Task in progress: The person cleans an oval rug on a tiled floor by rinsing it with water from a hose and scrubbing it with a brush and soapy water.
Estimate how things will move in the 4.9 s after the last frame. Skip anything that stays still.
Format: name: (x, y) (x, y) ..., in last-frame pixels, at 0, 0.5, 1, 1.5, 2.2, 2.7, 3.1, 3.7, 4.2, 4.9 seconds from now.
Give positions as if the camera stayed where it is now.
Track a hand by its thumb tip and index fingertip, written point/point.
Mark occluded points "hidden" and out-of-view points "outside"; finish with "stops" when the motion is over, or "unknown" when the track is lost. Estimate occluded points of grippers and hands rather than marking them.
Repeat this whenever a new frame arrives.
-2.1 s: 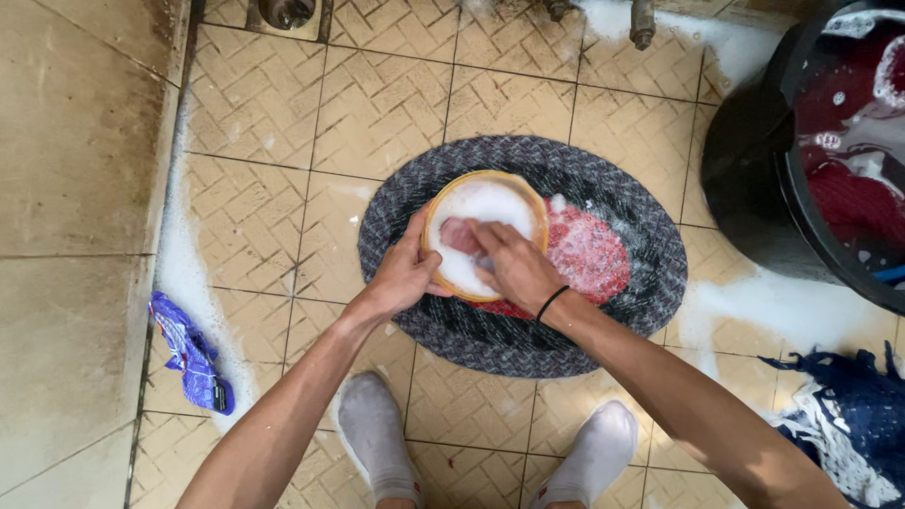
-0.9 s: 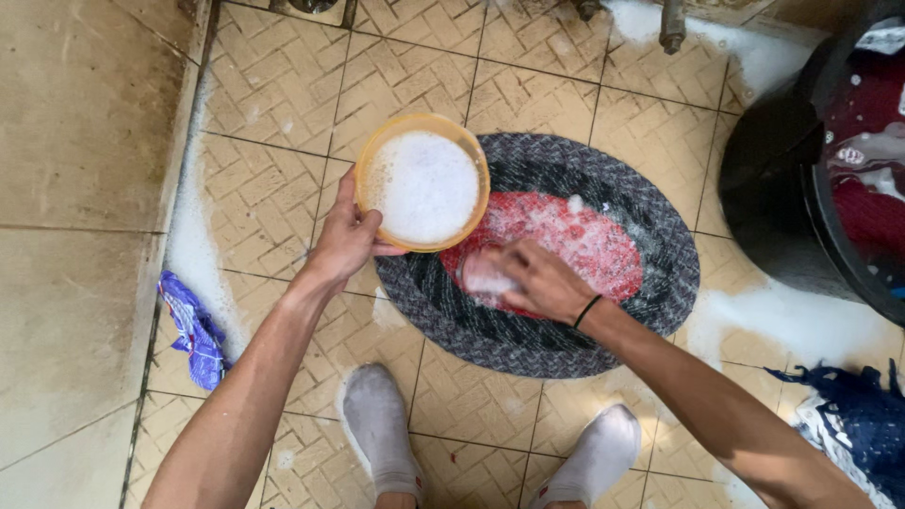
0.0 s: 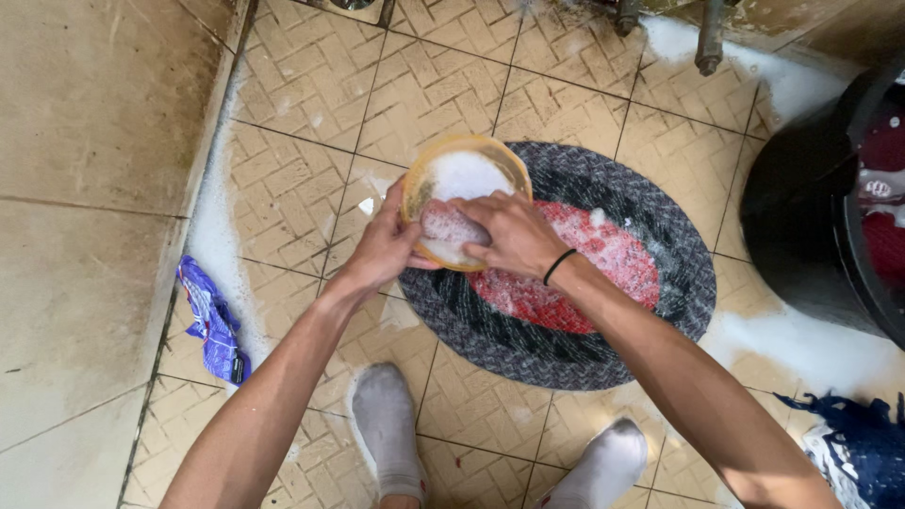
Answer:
yellow plastic bowl: (467, 202) (385, 179) (392, 170) (448, 197) (413, 180) (400, 170) (441, 183) (420, 178) (391, 171) (399, 215)
pink scrub brush: (454, 225) (483, 230) (475, 273) (459, 188) (499, 179) (522, 188) (482, 188) (492, 212) (498, 238) (523, 251)
left hand: (419, 223)/(415, 171) (346, 211)/(328, 165) (350, 204)/(333, 158) (408, 221)/(398, 164) (370, 213)/(353, 156) (360, 202)/(340, 148) (398, 209)/(385, 153) (378, 209)/(361, 151) (349, 206)/(329, 149) (359, 251)/(344, 209)
right hand: (466, 248)/(454, 199) (480, 254)/(491, 209) (481, 294)/(473, 247) (472, 215)/(466, 169) (494, 208)/(490, 169) (519, 213)/(514, 178) (489, 214)/(485, 176) (489, 235)/(472, 201) (496, 259)/(488, 218) (529, 280)/(531, 232)

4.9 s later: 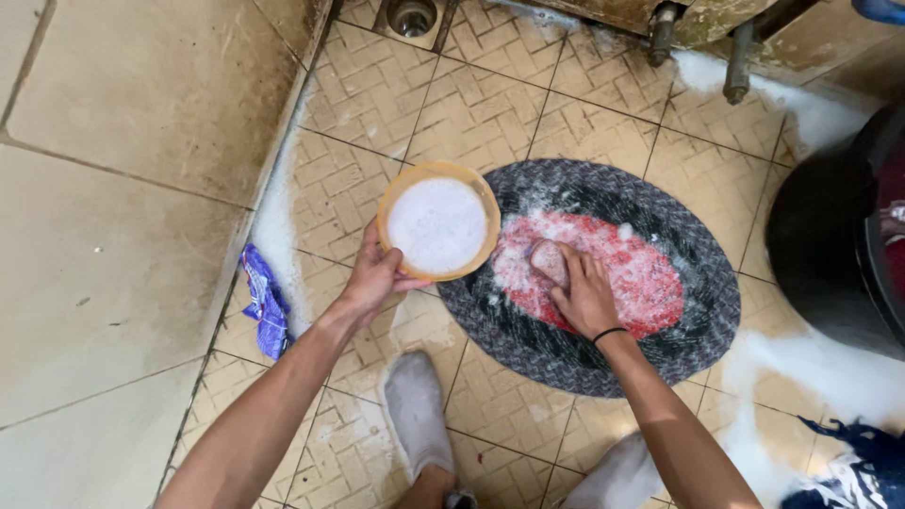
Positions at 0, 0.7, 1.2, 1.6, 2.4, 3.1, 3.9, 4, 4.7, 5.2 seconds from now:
yellow plastic bowl: (438, 222) (374, 208) stops
pink scrub brush: (552, 264) (554, 269) (553, 273) (628, 285) (677, 244) (597, 261) (652, 338) (693, 335) (638, 309) (692, 267)
left hand: (400, 253)/(388, 214) (359, 253)/(333, 225) (510, 275)/(503, 260) (555, 263)/(557, 225) (539, 270)/(547, 227) (540, 272)/(548, 245) (561, 341)/(579, 306) (568, 349)/(590, 319) (546, 268)/(557, 236) (527, 269)/(545, 243)
right hand: (556, 292)/(560, 246) (558, 293)/(565, 246) (544, 292)/(560, 254) (619, 296)/(628, 272) (659, 247)/(691, 229) (589, 271)/(611, 253) (639, 349)/(660, 321) (677, 341)/(709, 319) (627, 322)/(653, 306) (674, 266)/(709, 260)

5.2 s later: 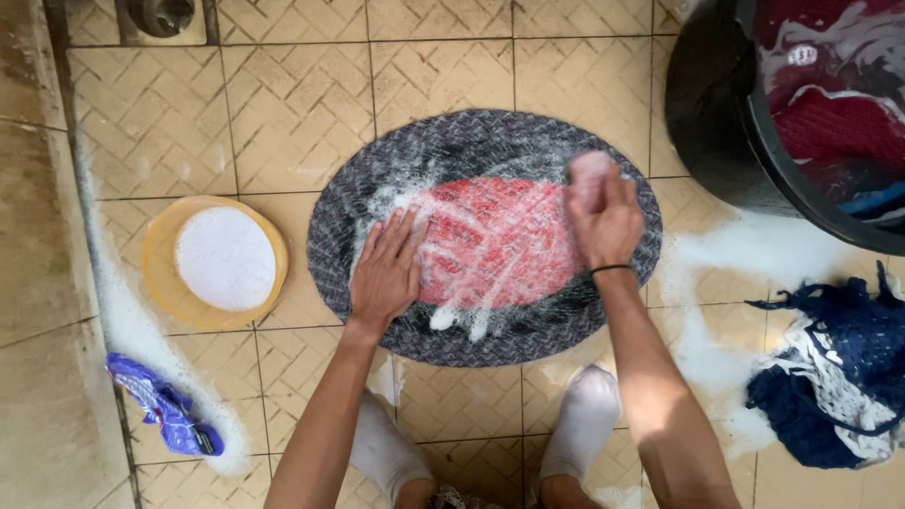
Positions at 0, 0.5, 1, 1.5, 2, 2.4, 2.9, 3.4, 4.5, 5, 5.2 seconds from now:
pink scrub brush: (590, 184) (522, 193) (431, 277) (410, 279) (439, 183) (390, 221) (356, 326) (346, 297) (310, 273) (506, 196) (564, 212)
left hand: (414, 256)/(423, 220) (398, 256)/(395, 217) (367, 269)/(379, 233) (361, 271)/(355, 246) (341, 279)/(337, 263) (335, 283)/(331, 267) (316, 290)/(293, 272) (271, 280)/(292, 272) (337, 306)/(317, 305) (419, 276)/(397, 232) (401, 216)/(364, 172)
right hand: (571, 189)/(606, 168) (518, 194)/(529, 180) (432, 300)/(429, 272) (410, 295)/(406, 279) (423, 187)/(445, 169) (384, 225)/(410, 227) (345, 329)/(346, 311) (344, 314)/(355, 284) (312, 288)/(306, 250) (491, 209)/(518, 169) (542, 220)/(577, 187)

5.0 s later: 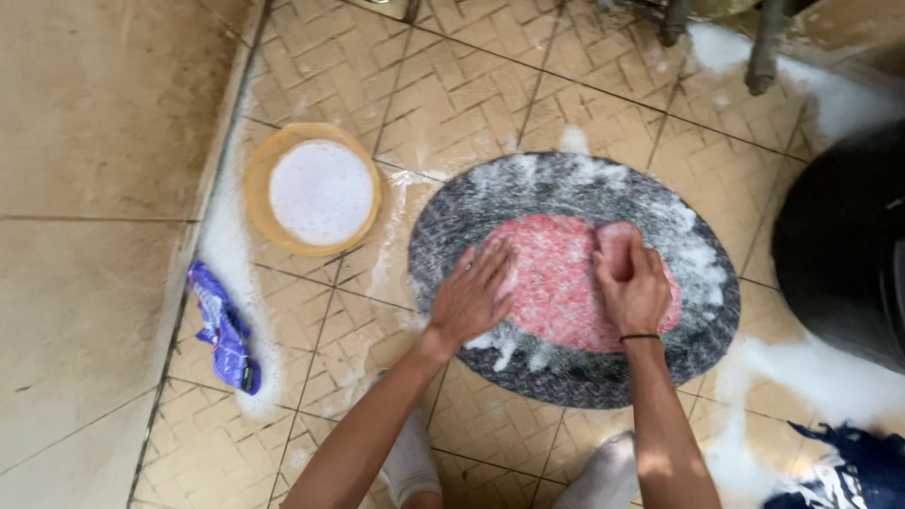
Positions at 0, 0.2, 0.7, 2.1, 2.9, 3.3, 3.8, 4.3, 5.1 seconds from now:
pink scrub brush: (615, 252) (666, 286) (663, 288) (720, 257) (705, 268) (663, 305) (611, 361) (576, 375) (662, 347)
left hand: (515, 295)/(512, 248) (520, 235)/(506, 185) (619, 332)/(631, 286) (551, 239)/(561, 188) (555, 234)/(560, 192) (561, 240)/(574, 200) (576, 315)/(595, 282) (577, 314)/(595, 278) (560, 298)/(570, 255)
right hand: (597, 258)/(636, 233) (641, 286)/(686, 268) (642, 288)/(687, 273) (697, 252)/(731, 251) (685, 265)/(715, 266) (646, 324)/(667, 312) (594, 367)/(618, 345) (552, 385)/(580, 357) (642, 346)/(690, 330)

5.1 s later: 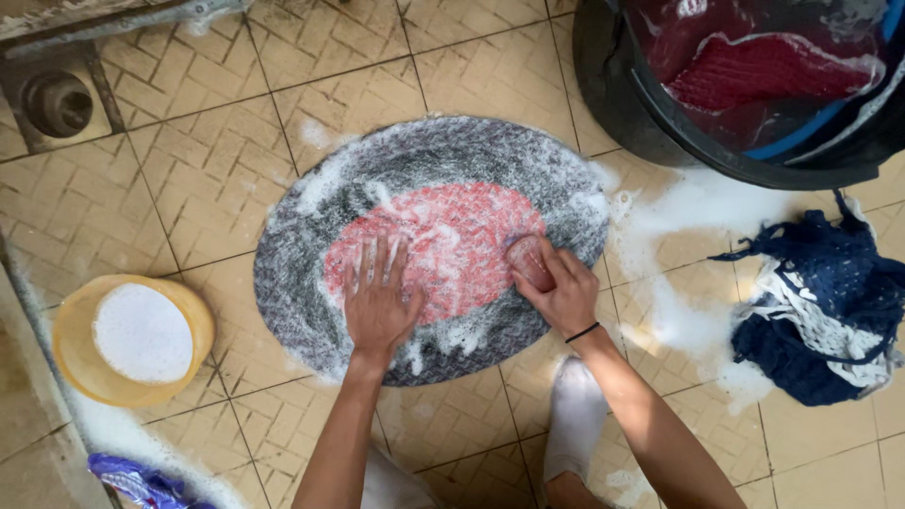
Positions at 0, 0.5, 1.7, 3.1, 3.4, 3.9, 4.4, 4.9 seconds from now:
pink scrub brush: (530, 264) (522, 243) (543, 231) (469, 326) (563, 219) (476, 282) (447, 330) (433, 315)
left hand: (418, 278)/(401, 236) (413, 266)/(401, 224) (424, 309)/(417, 271) (407, 303)/(395, 266) (406, 304)/(395, 267) (397, 301)/(391, 267) (388, 301)/(389, 270) (386, 302)/(388, 269)
right hand: (516, 274)/(541, 236) (503, 257)/(522, 233) (534, 232)/(547, 232) (456, 338)/(460, 315) (550, 218)/(570, 218) (466, 290)/(477, 286) (443, 337)/(441, 308) (425, 329)/(425, 297)

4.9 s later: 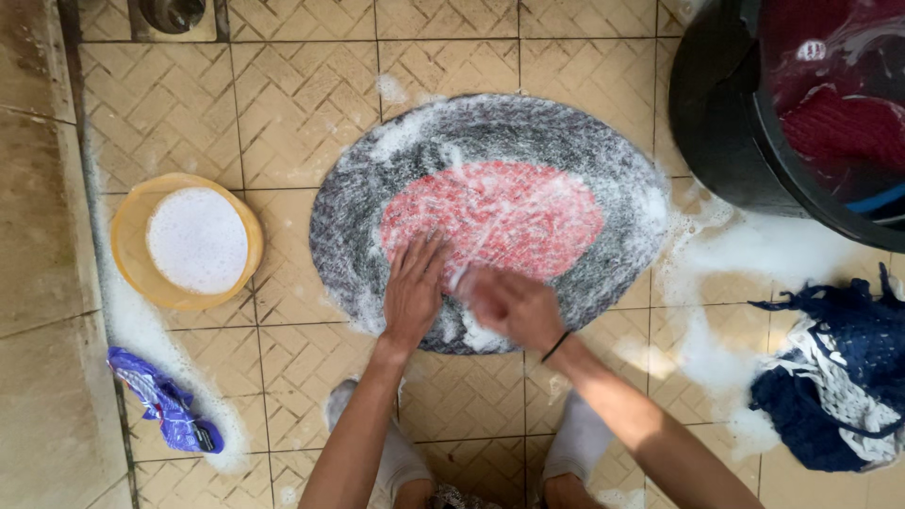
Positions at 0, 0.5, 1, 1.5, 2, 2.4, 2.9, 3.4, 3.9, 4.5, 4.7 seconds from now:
pink scrub brush: (484, 294) (632, 235) (618, 264) (547, 303) (544, 266) (557, 263) (495, 313) (479, 309) (499, 299) (467, 307) (415, 290)
left hand: (440, 271)/(451, 239) (444, 274)/(452, 243) (442, 276)/(449, 245) (441, 289)/(449, 253) (437, 304)/(449, 290) (442, 305)/(445, 288) (472, 304)/(465, 292) (494, 342)/(460, 287) (505, 324)/(492, 278) (471, 327)/(472, 289) (415, 298)/(428, 276)
right hand: (472, 305)/(480, 274) (614, 232)/(642, 227) (607, 265)/(625, 270) (542, 331)/(557, 294) (529, 282)/(557, 264) (550, 273)/(571, 261) (484, 331)/(501, 297) (477, 312)/(491, 289) (509, 246)/(501, 219) (505, 253)/(490, 221) (503, 253)/(487, 222)

